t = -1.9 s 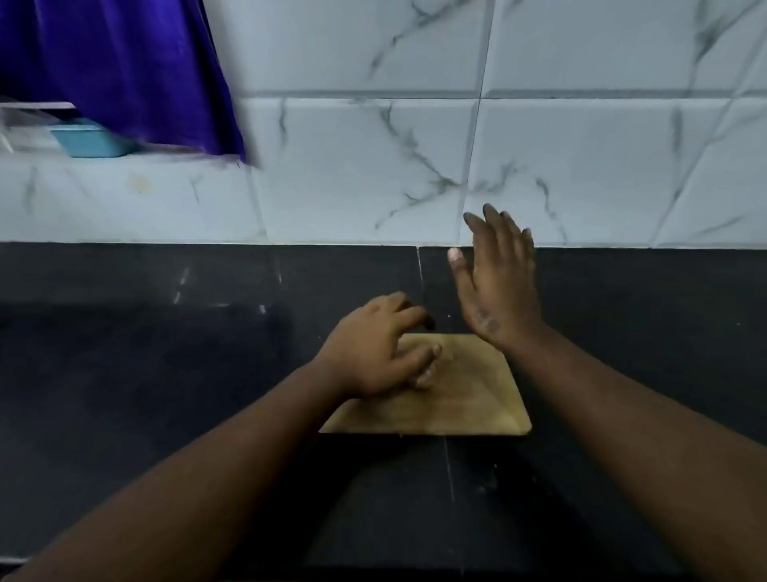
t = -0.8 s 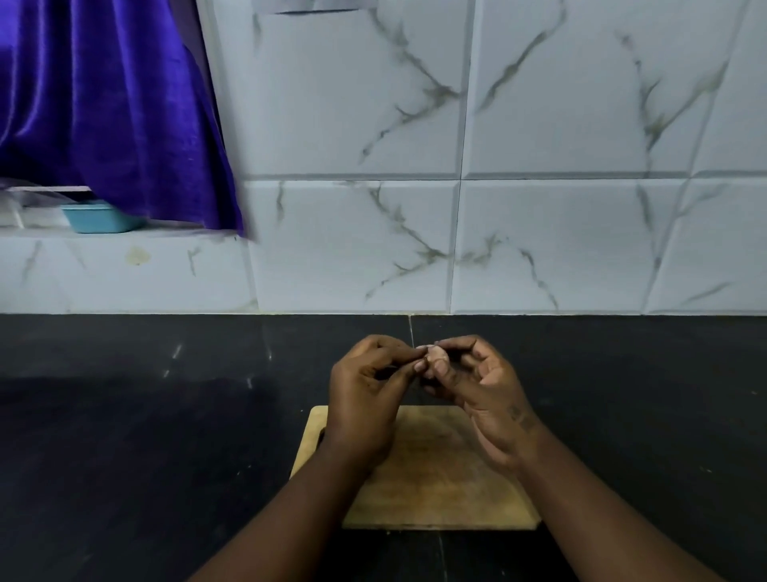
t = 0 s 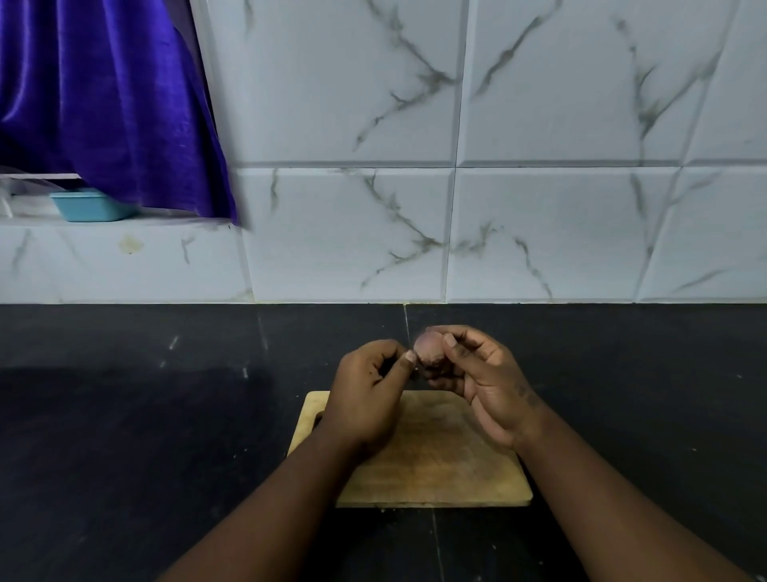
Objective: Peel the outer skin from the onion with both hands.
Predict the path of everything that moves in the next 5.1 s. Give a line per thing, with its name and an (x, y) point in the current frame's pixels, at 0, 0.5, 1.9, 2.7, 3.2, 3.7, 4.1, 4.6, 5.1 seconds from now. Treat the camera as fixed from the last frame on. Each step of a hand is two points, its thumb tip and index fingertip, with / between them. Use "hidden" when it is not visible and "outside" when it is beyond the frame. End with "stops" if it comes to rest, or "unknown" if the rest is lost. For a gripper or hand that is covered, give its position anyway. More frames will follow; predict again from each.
small red onion: (430, 349) (431, 355) (452, 377) stops
left hand: (409, 354)/(415, 379) (419, 372)/(416, 369) (428, 370)/(435, 358) (427, 369)/(436, 360) (419, 363)/(424, 366) (425, 372)/(427, 366) (429, 373)/(430, 372) (434, 374)/(433, 371) (431, 375)/(434, 364)
right hand: (447, 338)/(429, 331) (442, 342)/(427, 345) (442, 336)/(434, 365) (444, 333)/(436, 365) (437, 337)/(429, 361) (439, 345)/(427, 358) (437, 344)/(429, 364) stops

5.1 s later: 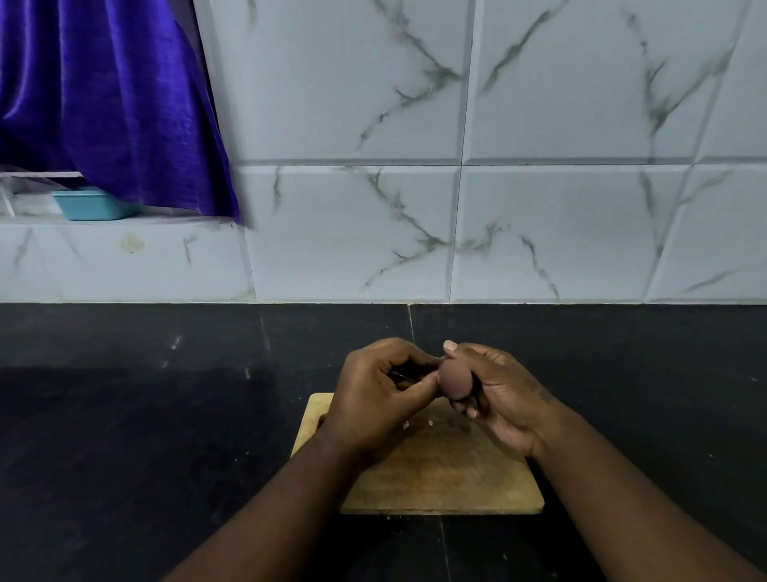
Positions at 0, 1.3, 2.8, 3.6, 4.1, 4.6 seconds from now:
left hand: (437, 377)/(440, 366) (439, 380)/(432, 376) (428, 361)/(430, 354) (416, 391)/(416, 394) (418, 364)/(421, 372) (424, 366)/(426, 355)

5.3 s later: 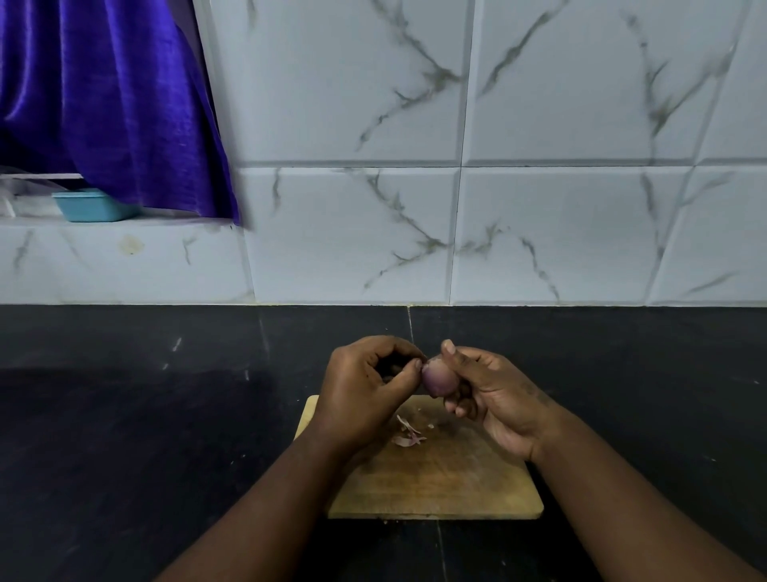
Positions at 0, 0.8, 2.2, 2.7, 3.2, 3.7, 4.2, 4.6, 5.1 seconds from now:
left hand: (411, 363)/(421, 359) (409, 379)/(408, 384) (415, 365)/(420, 353) (418, 367)/(420, 355) (405, 356)/(408, 359) (391, 401)/(403, 396) (416, 364)/(415, 373) (409, 359)/(414, 364) (416, 360)/(419, 357)
right hand: (443, 345)/(423, 372) (438, 356)/(417, 369) (442, 352)/(426, 360) (447, 350)/(431, 357) (443, 357)/(424, 356) (446, 358)/(425, 354) stops

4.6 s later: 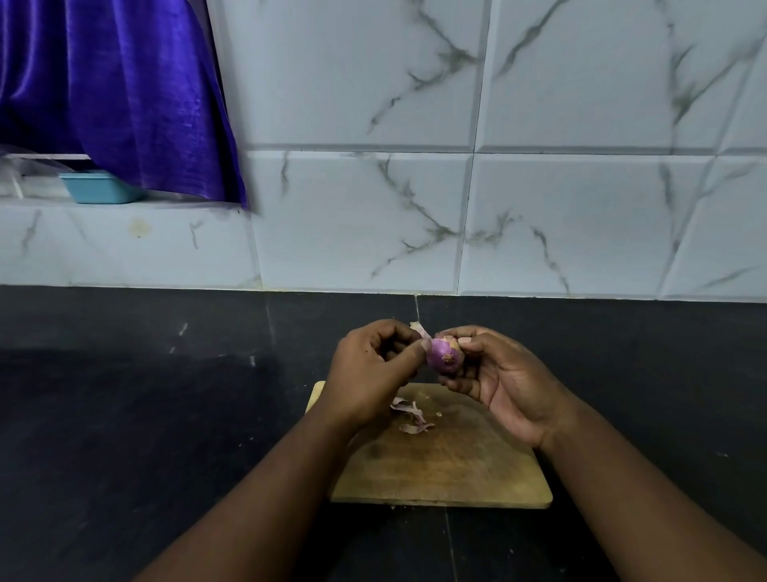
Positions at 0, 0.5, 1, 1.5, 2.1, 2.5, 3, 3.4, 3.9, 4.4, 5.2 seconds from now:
small red onion: (445, 354) (447, 352) (442, 370) (454, 361) (449, 357) (450, 354) (441, 364) (440, 360) stops
left hand: (419, 346)/(423, 351) (426, 348)/(428, 345) (413, 365)/(410, 372) (392, 388)/(407, 384) (427, 362)/(425, 354) (421, 350)/(428, 351) (406, 375)/(411, 374) (427, 356)/(426, 354) (418, 353)/(423, 355) (422, 355)/(425, 358) (420, 352)/(429, 356)
right hand: (460, 344)/(436, 341) (461, 340)/(438, 338) (446, 354)/(428, 352) (464, 347)/(432, 342) (456, 336)/(435, 342) (462, 334)/(434, 336) (440, 369)/(430, 341) (428, 382)/(434, 351) stops

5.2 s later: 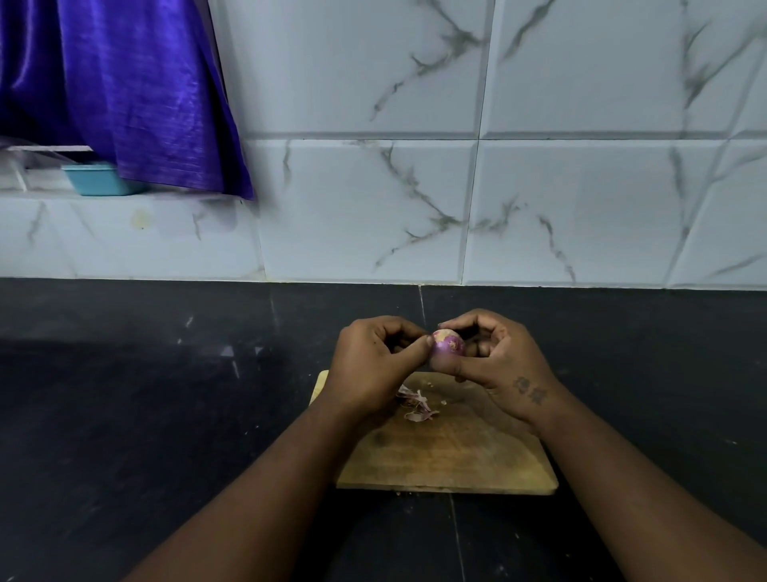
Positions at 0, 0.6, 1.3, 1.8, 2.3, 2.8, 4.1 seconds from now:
left hand: (425, 340)/(434, 344) (419, 338)/(420, 345) (404, 366)/(407, 368) (430, 342)/(426, 335) (429, 341)/(425, 340) (427, 341)/(423, 342) (407, 351)/(408, 368)
right hand: (434, 368)/(443, 334) (434, 364)/(446, 335) (441, 354)/(433, 322) (436, 365)/(439, 329) stops

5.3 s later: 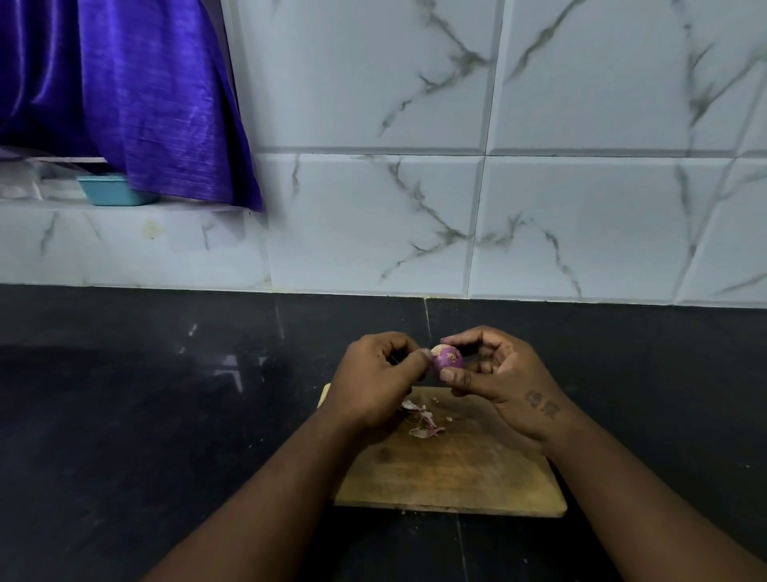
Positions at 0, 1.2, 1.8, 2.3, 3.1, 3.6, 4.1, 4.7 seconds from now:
small red onion: (446, 360) (443, 353) (446, 358) (444, 359) (438, 357) (454, 341) stops
left hand: (425, 353)/(428, 370) (413, 390)/(407, 392) (437, 351)/(426, 362) (418, 349)/(423, 361) (414, 370)/(410, 377) (410, 373)/(405, 388) (443, 353)/(436, 327) (422, 351)/(428, 349)
right hand: (446, 377)/(445, 344) (452, 370)/(443, 336) (445, 377)/(440, 341) (441, 376)/(439, 339) (447, 371)/(436, 333) (466, 346)/(445, 323) (466, 343)/(445, 326) (454, 353)/(446, 326)

